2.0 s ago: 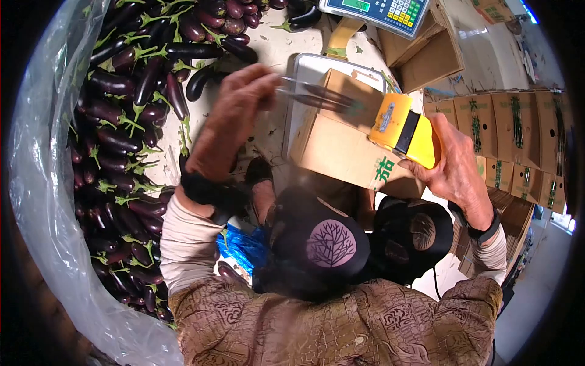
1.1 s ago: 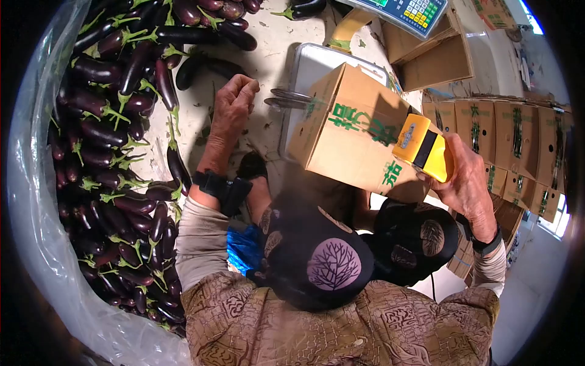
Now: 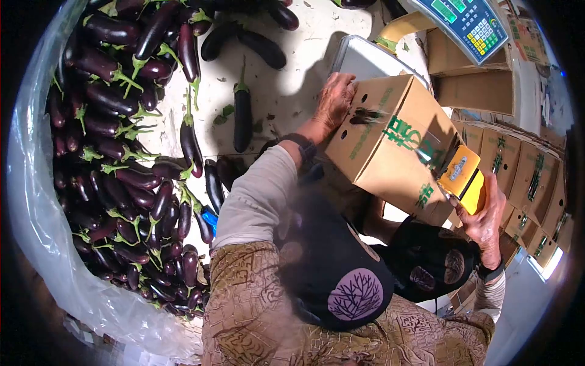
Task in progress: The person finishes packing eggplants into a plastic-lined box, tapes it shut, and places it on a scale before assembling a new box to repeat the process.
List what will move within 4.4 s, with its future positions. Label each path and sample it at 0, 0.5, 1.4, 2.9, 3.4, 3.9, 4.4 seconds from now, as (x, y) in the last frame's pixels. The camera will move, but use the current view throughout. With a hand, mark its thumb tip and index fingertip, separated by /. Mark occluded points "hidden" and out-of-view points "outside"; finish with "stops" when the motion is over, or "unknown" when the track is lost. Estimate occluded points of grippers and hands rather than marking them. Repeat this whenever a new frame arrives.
cardboard box with green print and green smudge: (395, 146) (413, 158) (436, 174) (429, 170) (427, 165) (397, 154) (390, 153)
yellow tape dispenser: (463, 178) (453, 172) (443, 192) (391, 167) (397, 187) (411, 195) (411, 195)
left hand: (354, 84)/(354, 77) (431, 89)/(416, 64) (417, 105)/(419, 73) (439, 108)/(427, 74) (443, 92)/(418, 70) (397, 74)/(392, 77) (395, 85)/(394, 97)
right hand: (457, 200)/(476, 174) (459, 201)/(479, 177) (470, 220)/(481, 208) (427, 189)/(432, 181) (421, 203)/(431, 184) (435, 141)/(419, 130) (423, 152)/(403, 154)

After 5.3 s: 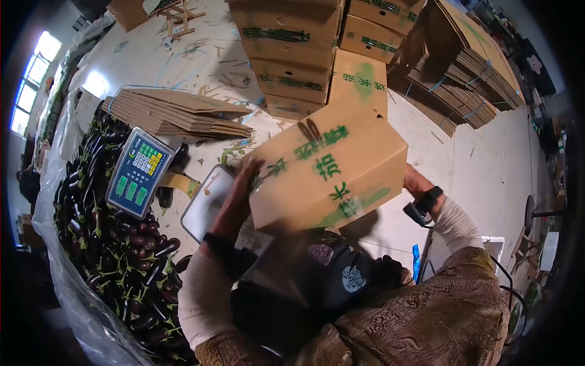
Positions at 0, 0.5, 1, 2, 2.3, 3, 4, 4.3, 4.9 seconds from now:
cardboard box with green print and green smudge: (324, 169) (376, 79) (366, 71) stops
plain folding cardboard box: (178, 101) (178, 101) (178, 101) (178, 101) (182, 100) (221, 98) (292, 123) (312, 109) (206, 206)
left hand: (250, 156)/(267, 160) (325, 113)/(329, 121) (341, 137)/(341, 131) (233, 208)/(234, 199) (231, 213)/(236, 204) (230, 214)/(236, 206) (260, 211)/(265, 203) (237, 236)/(241, 218) (121, 335)/(110, 309)
right hand: (377, 160)/(366, 155) (408, 79)/(411, 71) (391, 110)/(398, 72) (194, 128)/(199, 117) (189, 115)/(194, 117) (212, 99)/(210, 98) (332, 140)/(326, 129) (399, 163)/(397, 151) (281, 297)/(269, 284)

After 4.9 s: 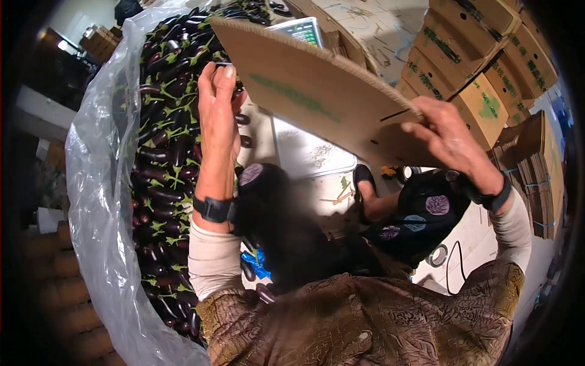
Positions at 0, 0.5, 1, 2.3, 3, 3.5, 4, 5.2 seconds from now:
plain folding cardboard box: (324, 99) (316, 138) (323, 134) (342, 142) (327, 147) (329, 139) (325, 139) (317, 129)
left hand: (227, 68)/(217, 64) (243, 72)/(221, 77) (240, 79)/(229, 76) (297, 139)/(297, 125) (282, 130)/(283, 124) (276, 139)/(277, 112) (275, 115)/(264, 99) (268, 101)/(264, 91)
right hand: (410, 129)/(411, 115) (344, 161)/(346, 143) (345, 125)/(345, 133) (320, 68)/(333, 69) (318, 139)/(296, 120) (318, 138)/(298, 119) (358, 92)/(364, 88) (351, 97)/(354, 79)

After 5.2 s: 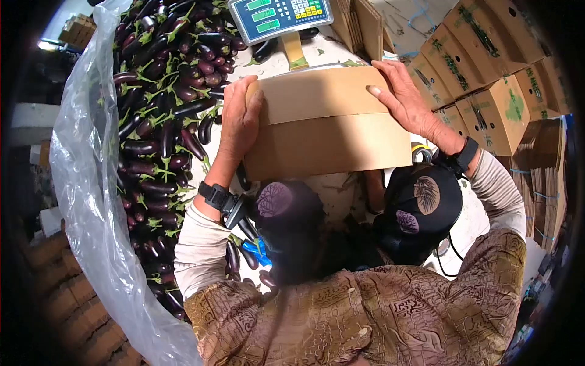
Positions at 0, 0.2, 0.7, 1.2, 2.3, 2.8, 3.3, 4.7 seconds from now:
yellow tape dispenser: (420, 153) (420, 153) (420, 153) (420, 153) (460, 107) (332, 91) (298, 108) (257, 122)
plain folding cardboard box: (324, 122) (321, 124) (324, 127) (311, 135) (319, 136) (323, 134) (337, 136) (337, 136)
left hand: (260, 93)/(255, 79) (236, 85)/(256, 77) (253, 88)/(252, 81) (260, 85)/(260, 84) (256, 85)/(256, 83) (256, 88)/(255, 82) (228, 103)/(251, 101) (203, 130)/(210, 133)
right hand: (373, 90)/(376, 62) (363, 96)/(375, 66) (365, 98)/(382, 70) (429, 136)/(432, 131) (472, 122)/(460, 100) (353, 132)/(345, 72) (326, 138)/(321, 87) (295, 138)/(282, 95)

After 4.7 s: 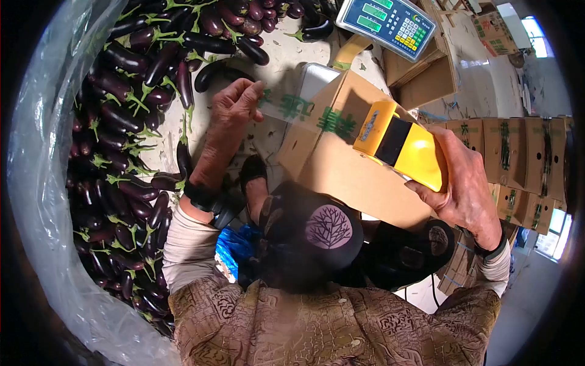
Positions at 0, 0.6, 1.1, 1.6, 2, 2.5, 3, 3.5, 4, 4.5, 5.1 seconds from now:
yellow tape dispenser: (400, 146) (389, 144) (392, 144) (393, 144) (449, 180) (454, 203) (441, 201) (428, 206) (429, 188) (426, 195) (423, 203)
plain folding cardboard box: (352, 154) (357, 155) (363, 156) (358, 167) (352, 152) (361, 154) (360, 155) (360, 154) (363, 155) (357, 151) (372, 152)
left hand: (259, 84)/(264, 94) (305, 115)/(300, 118) (317, 89)/(323, 81) (361, 77)/(348, 62) (343, 92)/(343, 79) (365, 87)/(346, 64) (369, 86)/(349, 68) (367, 85)/(347, 70) (374, 86)/(353, 72) (349, 77)/(331, 60) (377, 85)/(358, 80)
right hand: (412, 180)/(429, 137) (405, 176)/(417, 132) (407, 173)/(416, 131) (414, 173)/(424, 133) (457, 205)/(469, 176) (455, 222)/(465, 200) (437, 217)/(450, 194) (424, 217)/(435, 202) (430, 197)/(434, 183) (385, 182)/(388, 181) (462, 164)/(444, 145)

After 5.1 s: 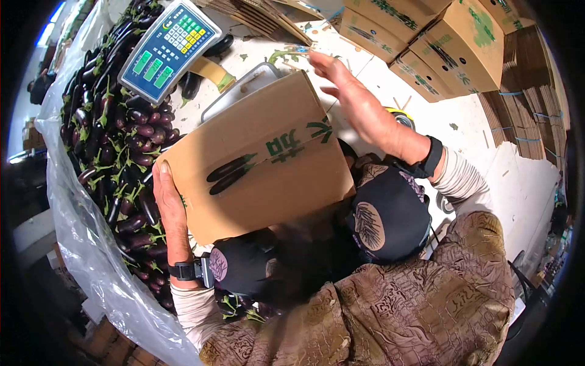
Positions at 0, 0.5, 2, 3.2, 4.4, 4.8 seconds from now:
plain folding cardboard box: (256, 157) (252, 159) (195, 262) (245, 183) (272, 176) (275, 158)
left hand: (162, 163)/(171, 154) (152, 173)/(172, 154) (160, 238)/(155, 209) (192, 202)/(195, 181) (218, 215)/(219, 190) (225, 260)/(227, 258)
right hand: (330, 63)/(307, 62) (302, 70)/(287, 82) (256, 319)/(247, 319) (295, 127)/(296, 133) (317, 138)/(307, 125) (295, 162)/(308, 150)

